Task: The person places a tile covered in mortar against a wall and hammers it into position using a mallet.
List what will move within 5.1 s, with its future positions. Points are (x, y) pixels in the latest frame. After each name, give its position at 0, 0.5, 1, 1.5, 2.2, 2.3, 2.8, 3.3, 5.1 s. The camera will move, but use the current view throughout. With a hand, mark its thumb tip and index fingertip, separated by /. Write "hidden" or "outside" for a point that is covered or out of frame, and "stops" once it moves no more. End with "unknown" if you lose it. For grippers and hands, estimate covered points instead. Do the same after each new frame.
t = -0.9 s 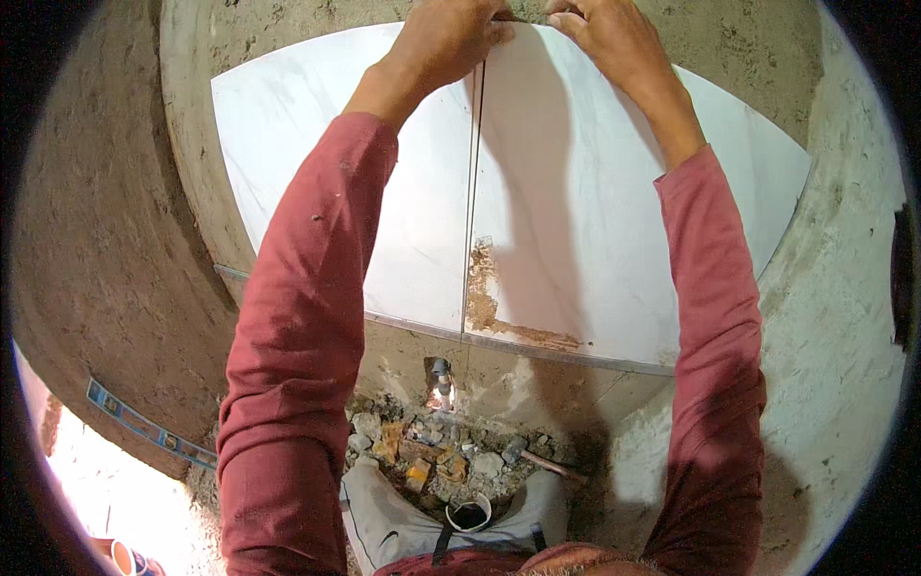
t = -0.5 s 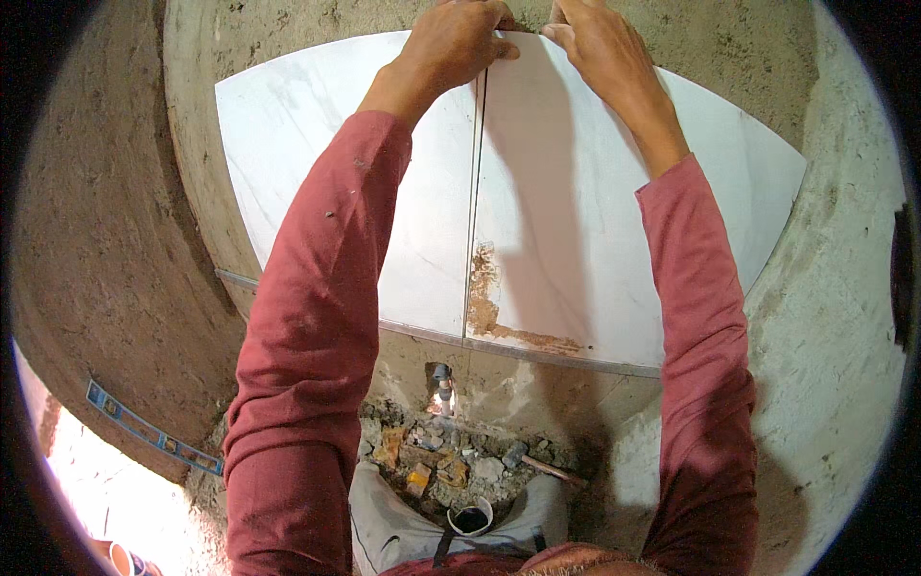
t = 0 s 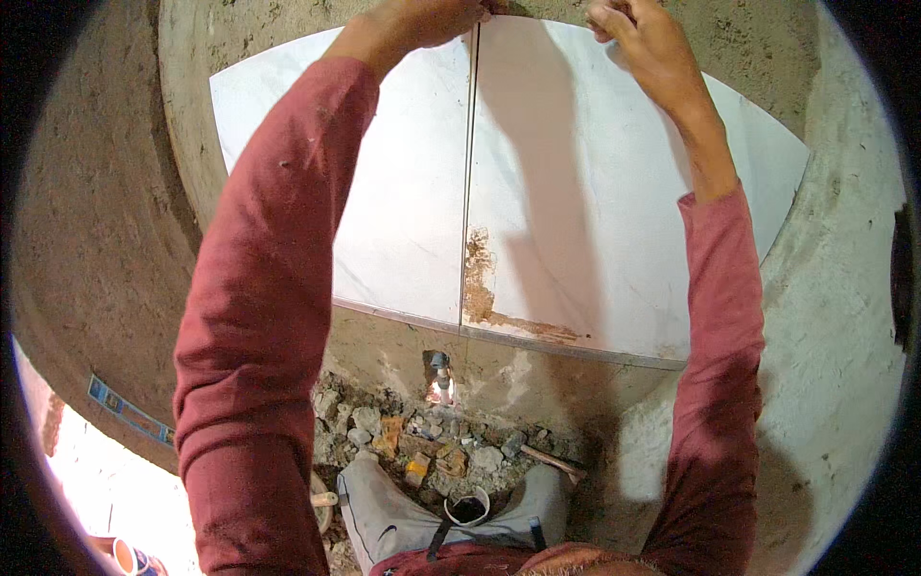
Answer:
small pale tile spacer chip: hidden (641, 137) (597, 143) (578, 173) hidden hidden hidden hidden hidden
left hand: (495, 15)/(495, 10) (489, 82)/(498, 37) (478, 100)/(483, 62) (477, 219)/(470, 181) (370, 468)/(373, 466) (371, 471)/(374, 470) (360, 461)/(362, 467) (367, 467)/(366, 469) (398, 458)/(396, 462)
right hand: (603, 9)/(610, 20) (646, 131)/(650, 134) (598, 144)/(602, 141) (576, 174)/(581, 171) (413, 348)/(414, 307) (321, 261)/(305, 205) (310, 123)/(313, 67) (404, 20)/(432, 7) (557, 53)/(568, 39)

